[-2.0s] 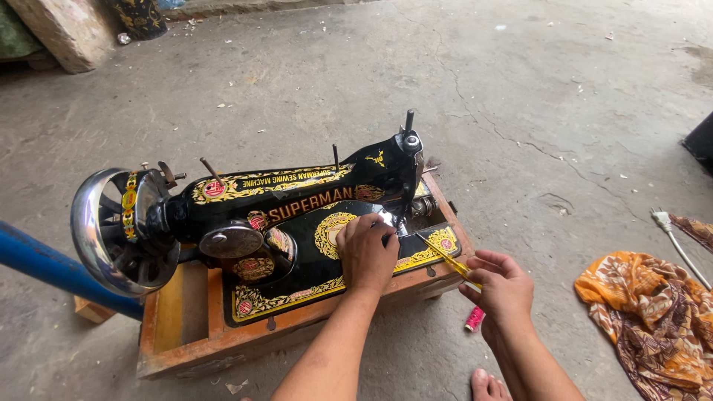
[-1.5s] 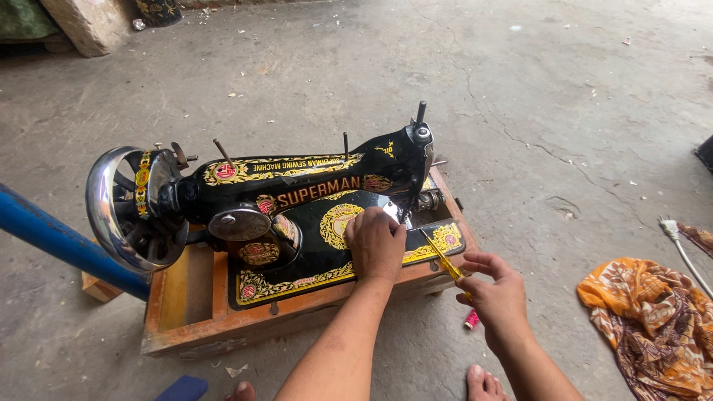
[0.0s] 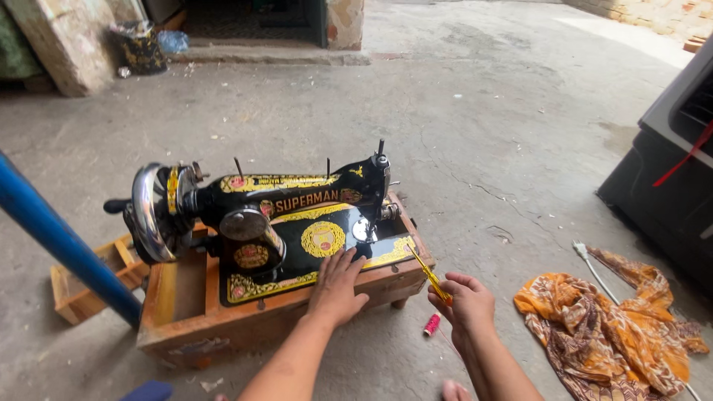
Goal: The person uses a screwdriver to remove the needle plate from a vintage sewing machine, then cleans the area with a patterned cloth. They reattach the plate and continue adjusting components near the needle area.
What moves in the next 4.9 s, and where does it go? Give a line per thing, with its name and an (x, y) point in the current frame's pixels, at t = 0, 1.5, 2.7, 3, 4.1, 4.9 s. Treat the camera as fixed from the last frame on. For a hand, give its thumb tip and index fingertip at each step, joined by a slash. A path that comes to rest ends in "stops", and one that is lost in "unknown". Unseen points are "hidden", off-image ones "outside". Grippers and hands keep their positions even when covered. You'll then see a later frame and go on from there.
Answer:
black and gold sewing machine on wooden base: (284, 234) (307, 235) (384, 232) (363, 214) (323, 243) (279, 253)
left hand: (368, 297)/(364, 254) (298, 288)/(288, 272) (322, 245)/(319, 228) (302, 217)/(302, 199) (312, 381)/(336, 364) (305, 378)/(304, 365)
right hand: (444, 285)/(448, 277) (405, 205)/(405, 193) (457, 237)/(460, 228) (469, 243)/(462, 239) (412, 325)/(407, 309) (361, 209)/(337, 190)

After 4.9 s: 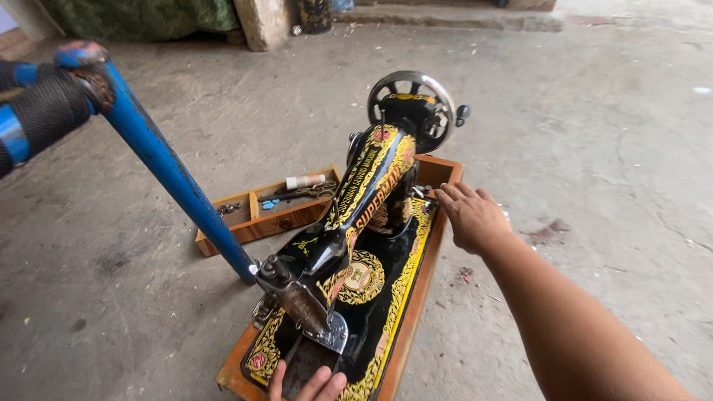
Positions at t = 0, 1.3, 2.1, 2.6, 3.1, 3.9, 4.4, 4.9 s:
black and gold sewing machine on wooden base: (356, 245) (496, 267) (489, 243) (485, 235) stops
left hand: (345, 394)/(347, 384) (319, 301)/(354, 289) (336, 275)/(331, 251) (340, 261)/(332, 223) (355, 253)/(344, 227) (357, 251)/(347, 229) (357, 249)/(348, 234) (357, 249)/(350, 237)
right hand: (467, 221)/(441, 190) (585, 343)/(602, 313) (419, 343)/(437, 285) (364, 251)/(376, 246) (371, 249)/(376, 247) (375, 249)/(378, 246) (376, 253)/(377, 246) (387, 230)/(390, 220)

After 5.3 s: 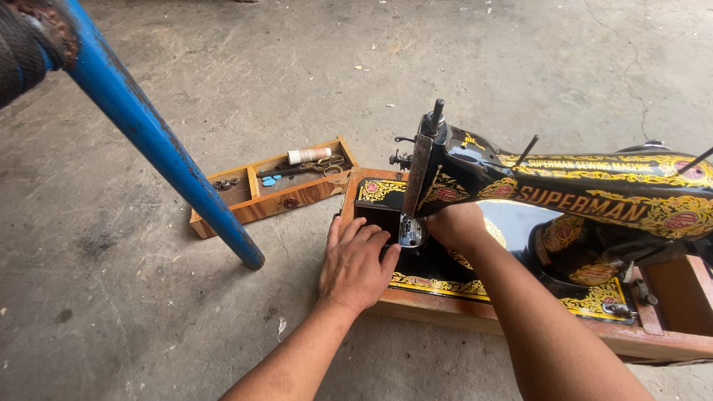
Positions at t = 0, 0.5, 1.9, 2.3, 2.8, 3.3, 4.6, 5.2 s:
left hand: (397, 246)/(385, 235) (396, 245)/(384, 237) (396, 245)/(384, 239) (397, 247)/(389, 231) (396, 249)/(400, 237) (397, 249)/(402, 238) (401, 246)/(405, 230) (403, 246)/(406, 230)
right hand: (422, 212)/(423, 201) (430, 219)/(427, 215) (415, 219)/(420, 205) (420, 217)/(420, 203) (419, 215)/(421, 204) (426, 214)/(420, 204) (425, 213)/(425, 202) (426, 213)/(425, 200)

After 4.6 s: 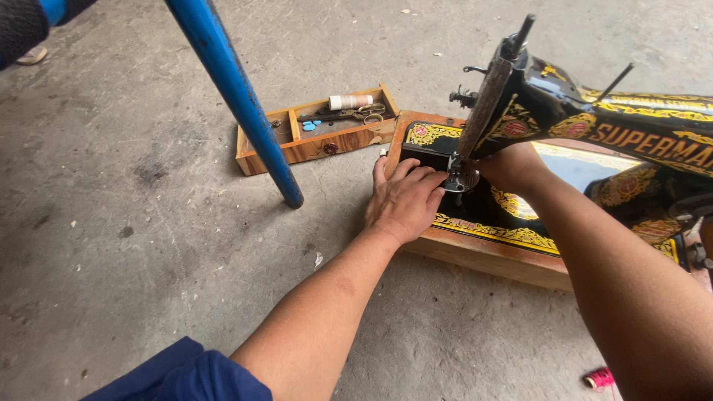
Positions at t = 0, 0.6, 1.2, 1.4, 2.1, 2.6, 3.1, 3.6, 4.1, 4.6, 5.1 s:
silver needle plate: (459, 182) (459, 182) (459, 182) (459, 182) (459, 182) (459, 182) (459, 182) (464, 175) (447, 189) (421, 212) (486, 272)
left hand: (439, 191)/(444, 176) (441, 191)/(445, 176) (439, 194)/(443, 178) (437, 192)/(442, 178) (437, 190)/(440, 177) (440, 177)/(434, 183) (438, 177)/(433, 194) (445, 179)/(437, 193) (430, 188)/(426, 190) (397, 214)/(399, 220) (443, 237)/(453, 233)
right hand: (465, 163)/(467, 152) (467, 162)/(467, 149) (467, 171)/(467, 159) (464, 169)/(462, 156) (462, 165)/(465, 149) (491, 194)/(492, 183) (473, 199)/(473, 193) (487, 195)/(490, 187) (499, 197)/(499, 187) (517, 211)/(519, 200) (495, 279)/(498, 268)

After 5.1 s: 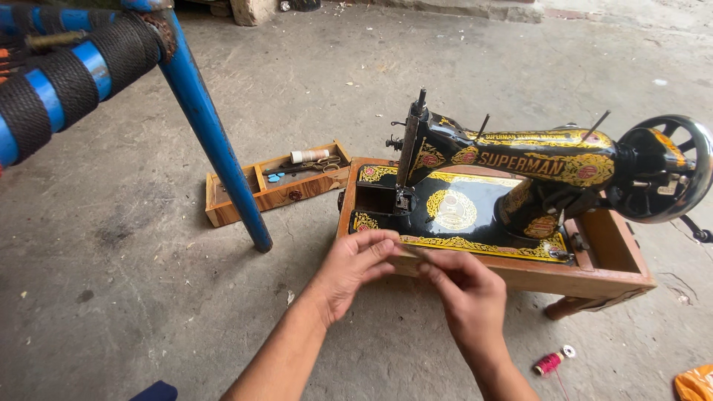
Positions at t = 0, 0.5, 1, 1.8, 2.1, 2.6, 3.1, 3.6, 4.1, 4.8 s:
silver needle plate: (410, 251) (452, 284) (462, 267) (632, 363) (703, 391) outside outside outside outside (409, 372)
orange patterned cloth: (696, 388) (696, 388) (696, 388) (696, 388) (696, 388) outside outside outside hidden outside
left hand: (388, 244)/(396, 242) (433, 269)/(449, 262) (437, 265)/(444, 255) (588, 338)/(580, 325) (634, 360)/(633, 360) (648, 365)/(646, 366) (677, 333)/(686, 348) outside (546, 358)/(562, 362) (415, 354)/(411, 342)
right hand: (429, 269)/(430, 260) (470, 298)/(477, 278) (442, 343)/(438, 302) outside outside outside unknown

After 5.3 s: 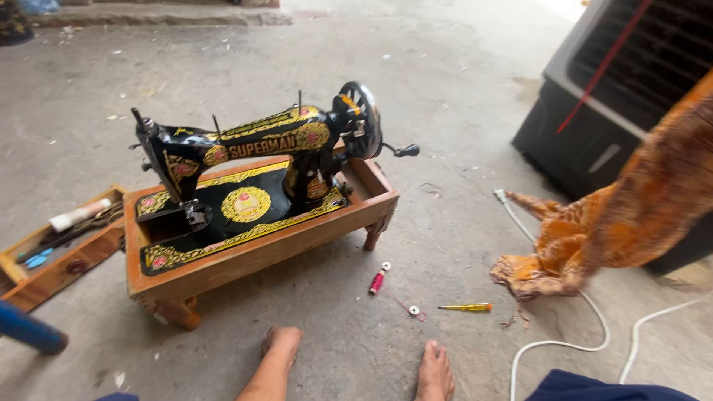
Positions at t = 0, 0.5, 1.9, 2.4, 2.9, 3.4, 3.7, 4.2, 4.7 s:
orange patterned cloth: (624, 212) (600, 112) hidden outside outside outside outside (9, 340) outside
left hand: (305, 328)/(293, 327) (582, 240)/(529, 184) unknown
right hand: (389, 380)/(379, 362) (620, 92)/(624, 79) outside (99, 262)/(89, 239) (209, 299)/(211, 289) (199, 265)/(194, 250) (219, 232)/(215, 224) (225, 236)/(226, 217) (190, 225)/(189, 217)

